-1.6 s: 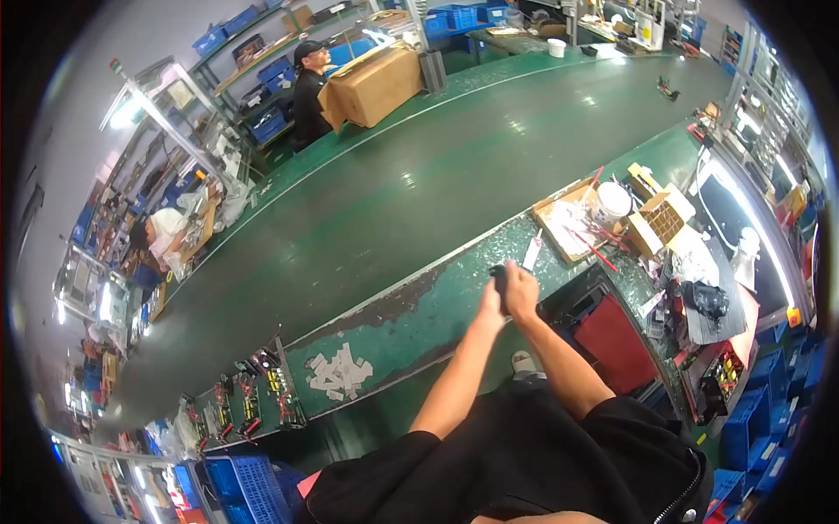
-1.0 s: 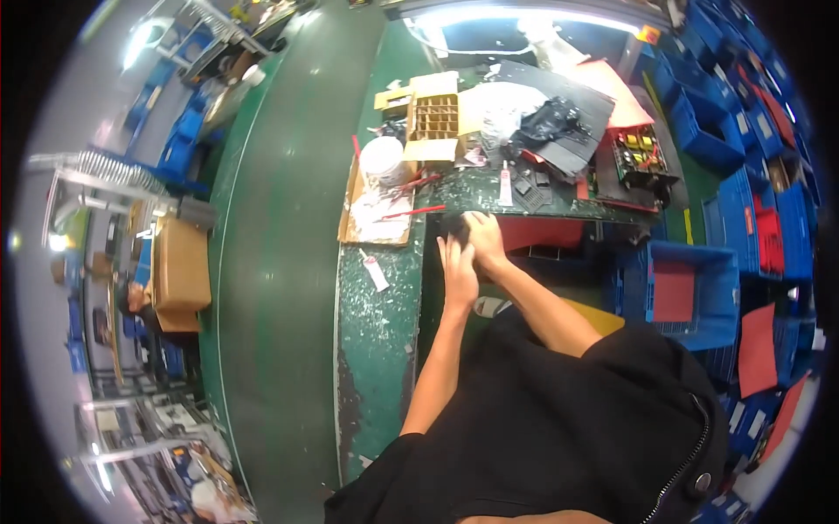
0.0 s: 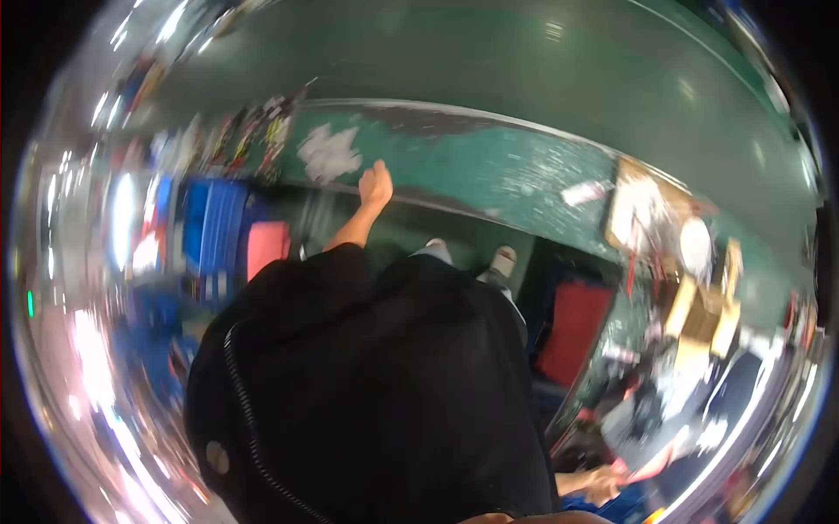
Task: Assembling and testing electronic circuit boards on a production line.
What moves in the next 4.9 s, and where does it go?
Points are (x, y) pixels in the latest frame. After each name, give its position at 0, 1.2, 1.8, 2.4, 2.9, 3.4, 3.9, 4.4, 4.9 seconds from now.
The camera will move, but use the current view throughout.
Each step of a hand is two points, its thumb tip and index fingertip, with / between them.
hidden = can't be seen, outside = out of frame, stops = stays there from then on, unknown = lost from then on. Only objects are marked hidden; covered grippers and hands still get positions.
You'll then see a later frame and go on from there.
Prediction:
green circuit board with black end panels and red wires: (273, 138) (258, 139) (354, 133) (488, 182) (481, 182) (483, 186) (492, 181) (508, 168) (505, 168)
left hand: (381, 159)/(383, 176) (249, 163)/(256, 170) (321, 123)/(335, 120) (451, 172)/(436, 167) (450, 162)/(437, 138) (439, 167)/(434, 173) (473, 255)/(470, 263) (479, 129)/(494, 100) (462, 134)/(456, 119)
right hand: (613, 401)/(586, 398) (262, 156)/(261, 160) (384, 111)/(382, 117) (562, 193)/(562, 201) (552, 175)/(580, 169) (559, 185)/(566, 196) (533, 216)/(546, 232) (546, 208)/(566, 210) (490, 236)/(494, 238)

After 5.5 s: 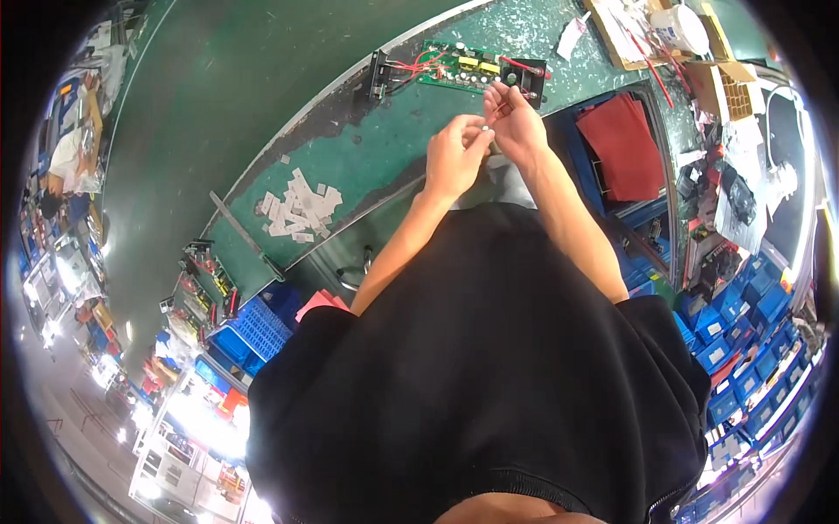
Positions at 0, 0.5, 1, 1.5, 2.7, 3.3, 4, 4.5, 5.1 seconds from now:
white and pink glue tube: (572, 35) (572, 35) (572, 35) (572, 35) (572, 35) (572, 35) (572, 35) (573, 31) (546, 57)
long red-handled brush: (652, 69) (652, 69) (652, 69) (652, 69) (652, 69) (644, 64) (637, 58) (654, 65) (654, 65)
left hand: (491, 132)/(485, 123) (466, 106)/(472, 102) (458, 95)/(461, 98) (406, 93)/(402, 91) (394, 84)/(381, 78) (403, 89)/(389, 83) (431, 147)/(426, 146) (448, 140)/(441, 142) (532, 60)/(539, 69)
right hand: (519, 85)/(496, 83) (491, 104)/(490, 85) (471, 94)/(468, 87) (466, 73)/(465, 67) (465, 76)/(469, 72) (468, 74)/(470, 49) (659, 83)/(656, 86) (548, 46)/(580, 43) (560, 81)/(563, 78)

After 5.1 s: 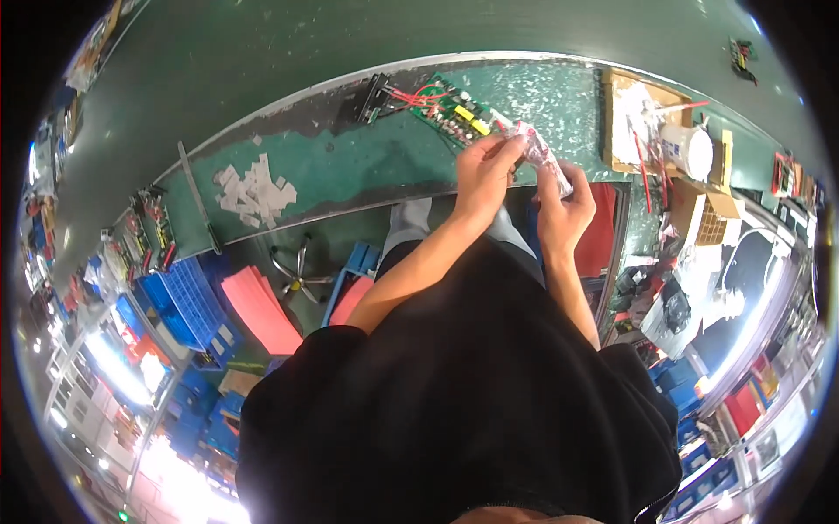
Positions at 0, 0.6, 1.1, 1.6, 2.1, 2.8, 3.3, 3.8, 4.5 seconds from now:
green circuit board with black end panels and red wires: (461, 115) (461, 115) (461, 115) (461, 115) (461, 115) (461, 115) (461, 115) (461, 115) (442, 114)
white and pink glue tube: (540, 153) (516, 135) (483, 124) (484, 126) (487, 128) (473, 141) (476, 144) (586, 128) (592, 145)
left hand: (526, 142)/(529, 151) (484, 144)/(487, 149) (457, 165)/(459, 139) (458, 164)/(460, 140) unknown
right hand: (544, 168)/(549, 164) (505, 117)/(504, 114) (474, 115)/(481, 113) (471, 118)/(478, 114) (471, 119)/(478, 114) (467, 128)/(469, 118) (468, 128)/(470, 120) (574, 114)/(570, 116) (609, 163)/(602, 159)

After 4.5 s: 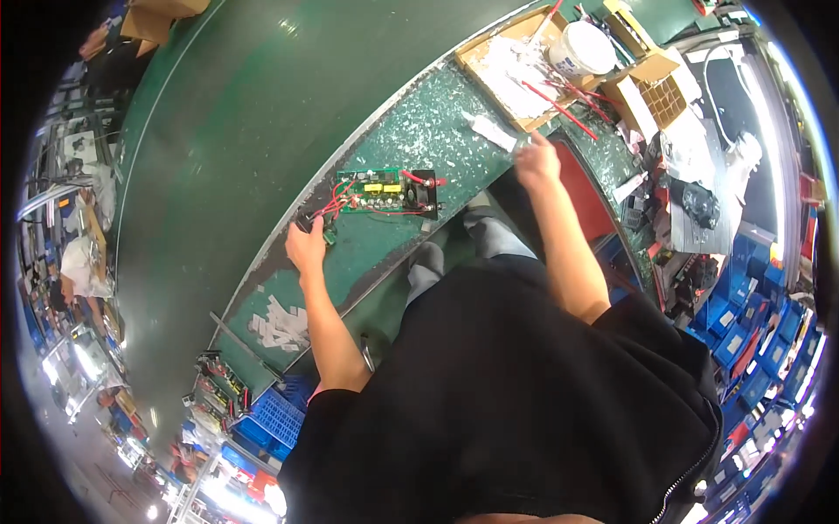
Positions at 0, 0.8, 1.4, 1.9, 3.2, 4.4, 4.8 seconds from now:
long red-handled brush: (561, 110) (570, 81) (504, 150) (419, 136) (410, 143) (418, 143) (428, 147)
left hand: (321, 216)/(305, 226) (393, 170)/(379, 148) (325, 176)/(302, 183) (338, 167)/(300, 160) (343, 169)/(305, 158) unknown
right hand: (534, 129)/(527, 130) (553, 78)/(557, 73) (539, 146)/(532, 143) (432, 125)/(430, 126) (420, 139)/(418, 134) (432, 136)/(428, 130) (442, 140)/(439, 134)

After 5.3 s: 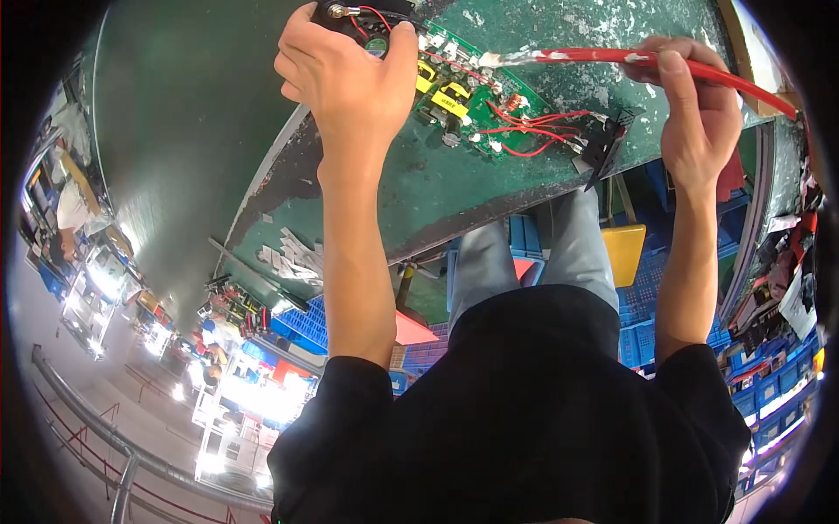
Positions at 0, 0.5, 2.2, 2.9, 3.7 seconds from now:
green circuit board with black end panels and red wires: (459, 96) (459, 97) (444, 112) (428, 358) (513, 251)
left hand: (418, 29)/(323, 12) (417, 31)/(318, 13) (547, 307)/(544, 307) (617, 272)/(624, 266) (593, 292)/(599, 287)
right hand: (673, 60)/(657, 44) (673, 66)/(654, 47) (343, 64)/(267, 56) (397, 397)/(369, 388) (518, 249)/(521, 231)

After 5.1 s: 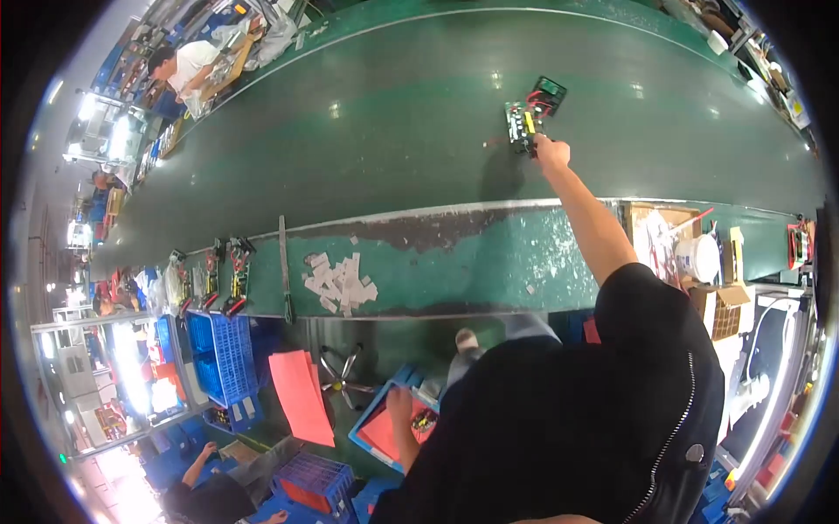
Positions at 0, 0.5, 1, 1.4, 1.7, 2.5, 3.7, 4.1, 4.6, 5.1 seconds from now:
green circuit board with black end panels and red wires: (524, 124) (514, 252) (523, 265) stops
left hand: (414, 389)/(410, 392) (528, 310)/(516, 291) (514, 282)/(516, 242) (518, 281)/(516, 247) (525, 282)/(518, 251) (520, 281)/(516, 243) (515, 293)/(517, 297) (510, 292)/(516, 299) (494, 281)/(494, 284) (498, 283)/(498, 285)
right hand: (541, 139)/(543, 147) (562, 249)/(569, 240) (542, 284)/(537, 244) (540, 278)/(536, 244) (540, 279)/(536, 243) (537, 296)/(531, 280) (524, 298)/(524, 287) (522, 295)/(521, 288) (521, 281)/(522, 276) (523, 277)/(519, 271)

